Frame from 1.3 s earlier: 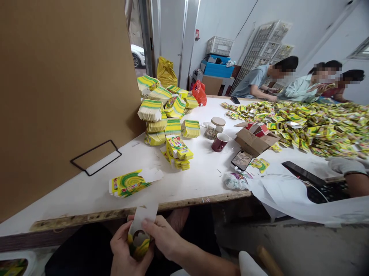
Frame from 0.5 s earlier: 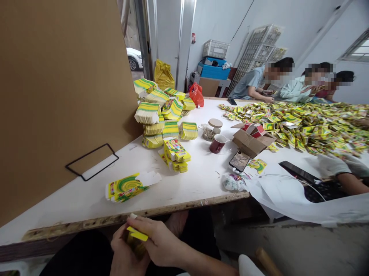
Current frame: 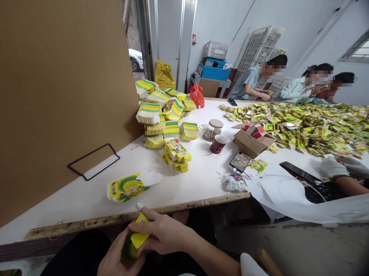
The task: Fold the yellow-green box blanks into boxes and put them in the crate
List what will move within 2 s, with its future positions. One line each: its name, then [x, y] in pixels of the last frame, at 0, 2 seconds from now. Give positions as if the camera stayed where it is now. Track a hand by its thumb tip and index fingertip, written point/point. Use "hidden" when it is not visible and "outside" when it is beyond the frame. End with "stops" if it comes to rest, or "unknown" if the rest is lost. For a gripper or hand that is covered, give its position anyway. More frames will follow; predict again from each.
left hand: [141, 244]/[132, 225] outside
right hand: [136, 252]/[128, 227] [153, 200]/[152, 202]

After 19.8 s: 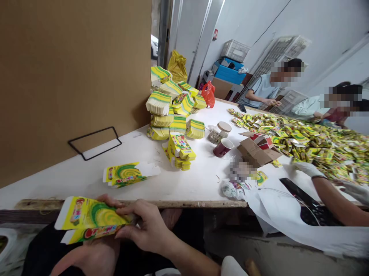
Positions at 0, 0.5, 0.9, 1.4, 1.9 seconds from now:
yellow-green box blank: [94, 219] [112, 213] [114, 234] [141, 223] [136, 225]
left hand: [58, 243]/[105, 200] [109, 216]/[102, 217] [117, 244]/[102, 199] [145, 227]/[138, 204] [141, 225]/[132, 203]
right hand: [110, 241]/[115, 214] [124, 222]/[129, 219] [138, 216]/[132, 216] [136, 219]/[132, 198] [140, 225]/[128, 198]

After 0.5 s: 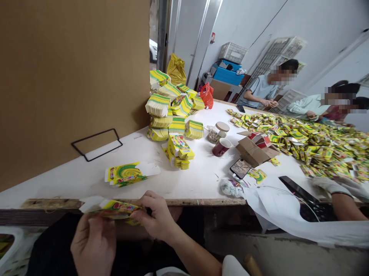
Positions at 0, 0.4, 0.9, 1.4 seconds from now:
yellow-green box blank: [114, 209] [116, 229] [142, 219] [137, 222]
left hand: [111, 210]/[104, 213] [119, 239]/[104, 197] [145, 224]/[138, 202] [141, 223]/[133, 201]
right hand: [125, 217]/[130, 215] [138, 212]/[133, 213] [137, 215]/[133, 196] [140, 222]/[129, 196]

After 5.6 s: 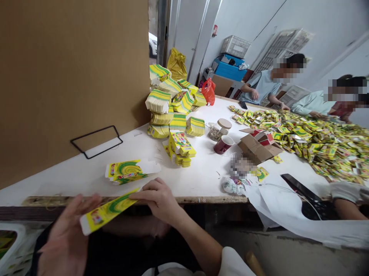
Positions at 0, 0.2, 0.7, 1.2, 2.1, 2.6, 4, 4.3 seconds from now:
yellow-green box blank: [111, 210] [116, 221] [139, 220] [132, 217] hidden hidden hidden hidden
yellow-green box blank: [129, 169] [129, 169] [129, 169] [129, 169] [129, 169] [124, 170] [99, 217] [122, 215]
left hand: [54, 243]/[80, 201] [119, 232]/[104, 196] [144, 224]/[137, 206] [139, 223]/[127, 204] unknown
right hand: [136, 199]/[128, 200] [134, 212]/[125, 216] [130, 218]/[125, 197] [136, 219]/[123, 204] [151, 188]/[148, 186] [135, 173]/[134, 166] [122, 210]/[119, 208] [135, 211]/[127, 215]

